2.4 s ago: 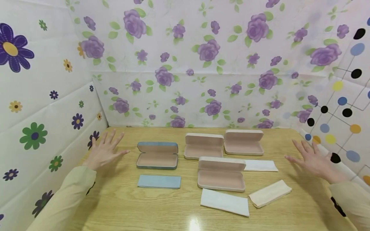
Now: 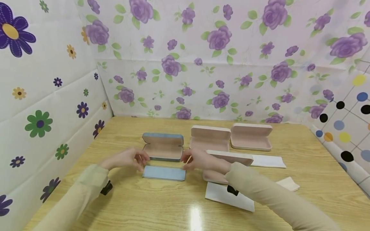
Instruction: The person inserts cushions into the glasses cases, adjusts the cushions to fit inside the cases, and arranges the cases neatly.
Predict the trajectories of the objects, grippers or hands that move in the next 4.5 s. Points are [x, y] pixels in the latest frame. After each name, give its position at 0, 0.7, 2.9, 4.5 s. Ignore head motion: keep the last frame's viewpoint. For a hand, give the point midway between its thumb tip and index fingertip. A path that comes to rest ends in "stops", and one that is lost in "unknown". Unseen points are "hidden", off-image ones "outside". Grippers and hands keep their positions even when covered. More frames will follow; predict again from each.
folded blue cloth: [164, 173] [164, 173] [162, 151] [163, 152]
left hand: [145, 163] [144, 167] [144, 145] [138, 137]
right hand: [180, 163] [179, 170] [178, 149] [183, 141]

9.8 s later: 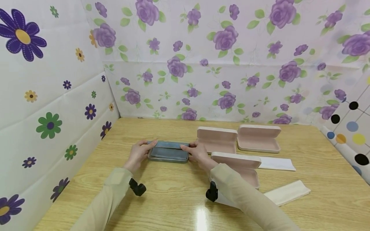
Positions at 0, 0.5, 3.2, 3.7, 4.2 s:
blue glasses case: [169, 151] [168, 151] [164, 142] [165, 138] [165, 137]

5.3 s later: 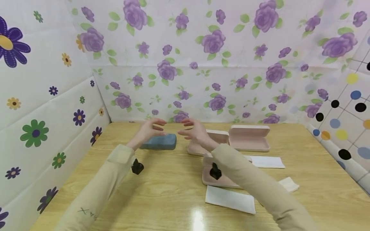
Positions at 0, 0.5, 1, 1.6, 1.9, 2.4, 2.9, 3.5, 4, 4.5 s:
folded white cloth: [230, 200] [230, 200] [230, 200] [230, 200] [230, 200] [231, 199] [231, 200] [231, 201] [231, 201] [229, 186]
left hand: [165, 127] [183, 152] [195, 172] [204, 183] [206, 185] [206, 188] [207, 189] [209, 188] [208, 187] [209, 176]
right hand: [178, 126] [205, 141] [231, 170] [246, 189] [246, 192] [245, 194] [246, 196] [246, 198] [247, 197] [246, 184]

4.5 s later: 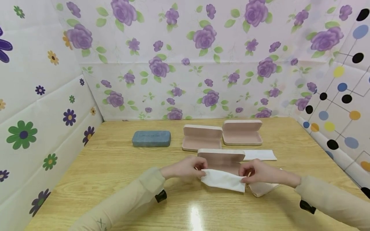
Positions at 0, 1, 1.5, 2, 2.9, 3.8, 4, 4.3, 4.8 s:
folded white cloth: [223, 180] [221, 170] stops
left hand: [203, 171] [200, 165] [199, 165] [199, 166] [195, 162] [198, 154] [199, 152] stops
right hand: [239, 178] [237, 165] [235, 165] [235, 165] [239, 162] [240, 154] stops

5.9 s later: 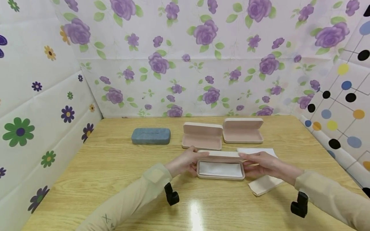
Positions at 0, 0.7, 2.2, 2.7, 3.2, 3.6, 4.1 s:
left hand: [200, 153] [200, 154] [200, 155] [200, 156] [200, 159] [198, 161] [196, 161]
right hand: [239, 157] [239, 158] [239, 160] [238, 160] [238, 163] [237, 164] [235, 164]

